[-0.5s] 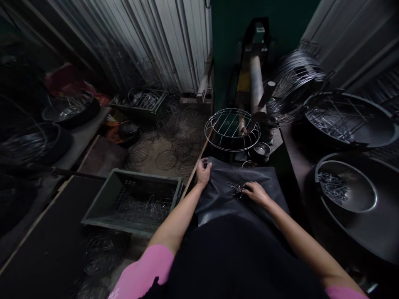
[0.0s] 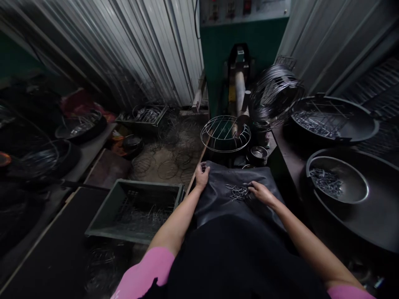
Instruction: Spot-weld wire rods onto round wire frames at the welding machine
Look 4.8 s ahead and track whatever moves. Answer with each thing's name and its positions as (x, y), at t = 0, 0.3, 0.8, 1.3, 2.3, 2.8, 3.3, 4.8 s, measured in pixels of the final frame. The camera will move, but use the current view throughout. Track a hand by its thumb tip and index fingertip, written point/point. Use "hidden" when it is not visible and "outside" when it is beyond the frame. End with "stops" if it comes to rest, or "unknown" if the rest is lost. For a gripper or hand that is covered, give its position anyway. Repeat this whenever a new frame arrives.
handful of short wire rods: (249, 186) (260, 185) (252, 188) (267, 182) (267, 179) (268, 183) hidden (239, 146)
left hand: (208, 167)/(206, 164) (210, 170)/(208, 165) (211, 172)/(209, 166) (211, 171)/(209, 166) (209, 127)/(206, 133) (209, 131)/(203, 135) (207, 133)/(200, 138) (214, 131)/(207, 133)
right hand: (249, 187)/(249, 190) (262, 188)/(259, 188) (256, 192)/(253, 192) (265, 180)/(266, 182) (265, 180)/(267, 180) (269, 182)/(268, 180) unknown

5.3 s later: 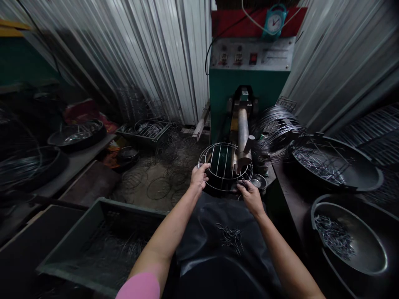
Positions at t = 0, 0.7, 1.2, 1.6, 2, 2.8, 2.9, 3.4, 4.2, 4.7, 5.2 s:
handful of short wire rods: (239, 184) (238, 178) (262, 216) (265, 223) (236, 185) (240, 184) (241, 184) (240, 181) (262, 218) stops
right hand: (237, 183)/(237, 184) (237, 179)/(237, 180) (262, 214)/(260, 211) (263, 220)/(264, 222) (236, 187)/(235, 186) (237, 185)/(236, 185) (238, 184)/(237, 184) (238, 180)/(237, 181) (263, 219)/(260, 214) (261, 217)/(261, 215) (262, 216)/(262, 217)

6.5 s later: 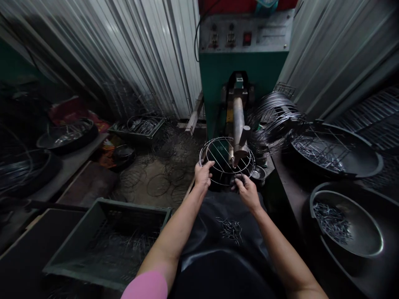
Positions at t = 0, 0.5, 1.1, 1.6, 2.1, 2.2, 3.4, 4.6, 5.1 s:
handful of short wire rods: (237, 179) (236, 174) (257, 209) (247, 189) (236, 179) (235, 178) (237, 174) (256, 215) (251, 211)
left hand: (214, 161)/(205, 160) (214, 157)/(205, 159) (207, 150)/(205, 156) (207, 160)/(200, 162) (211, 161)/(204, 159) (211, 162)/(204, 159) (212, 159)/(205, 161) (207, 158)/(201, 162) unknown
right hand: (236, 178)/(235, 179) (235, 173)/(234, 174) (257, 207)/(255, 204) (249, 187)/(249, 183) (234, 179)/(233, 179) (234, 179)/(233, 179) (235, 173)/(234, 173) (255, 215)/(255, 214) (249, 210)/(251, 209)

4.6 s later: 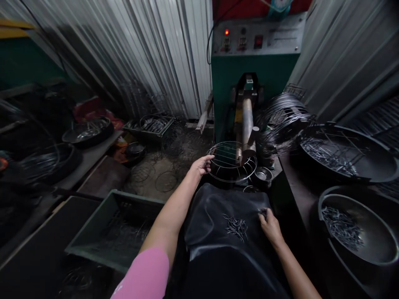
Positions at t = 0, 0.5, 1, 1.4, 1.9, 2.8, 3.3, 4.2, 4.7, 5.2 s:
handful of short wire rods: (261, 213) (257, 208) (252, 183) (241, 176) (241, 176) (258, 182) (263, 210) (259, 208) (243, 224) (247, 212)
right hand: (260, 213)/(260, 212) (254, 207)/(256, 207) (251, 181)/(251, 179) (239, 177)/(238, 177) (241, 176)/(239, 175) (258, 180)/(255, 177) (264, 208)/(262, 204) (257, 208)/(258, 207) (242, 225)/(245, 227) (244, 212)/(246, 210)

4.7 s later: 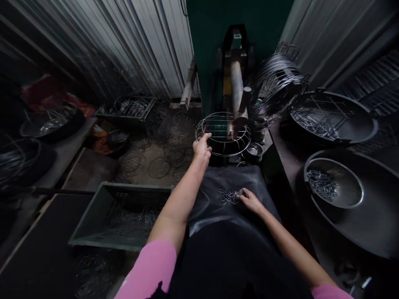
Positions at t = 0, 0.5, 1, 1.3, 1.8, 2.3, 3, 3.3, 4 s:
handful of short wire rods: (239, 194) (242, 183) (241, 152) (238, 146) (235, 148) (236, 147) (236, 145) (238, 145) (245, 164)
right hand: (238, 195)/(241, 196) (240, 183)/(241, 182) (242, 148)/(245, 149) (238, 144)/(237, 143) (234, 147)/(233, 148) (234, 146)/(233, 147) (235, 144)/(234, 145) (240, 145)/(238, 144) (248, 164)/(245, 161)

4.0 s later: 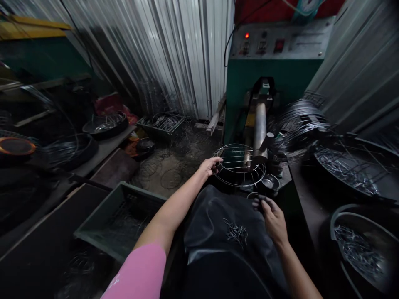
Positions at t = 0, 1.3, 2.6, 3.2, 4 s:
handful of short wire rods: (258, 201) (251, 181) (261, 218) (254, 185) (251, 184)
left hand: (223, 160)/(216, 161) (230, 163)/(222, 162) (227, 163)/(219, 164) (231, 165)/(222, 163) (233, 166)/(223, 163)
right hand: (261, 202)/(258, 198) (249, 180)/(247, 180) (260, 218)/(257, 214) (255, 186)/(252, 183) (249, 184)/(247, 183)

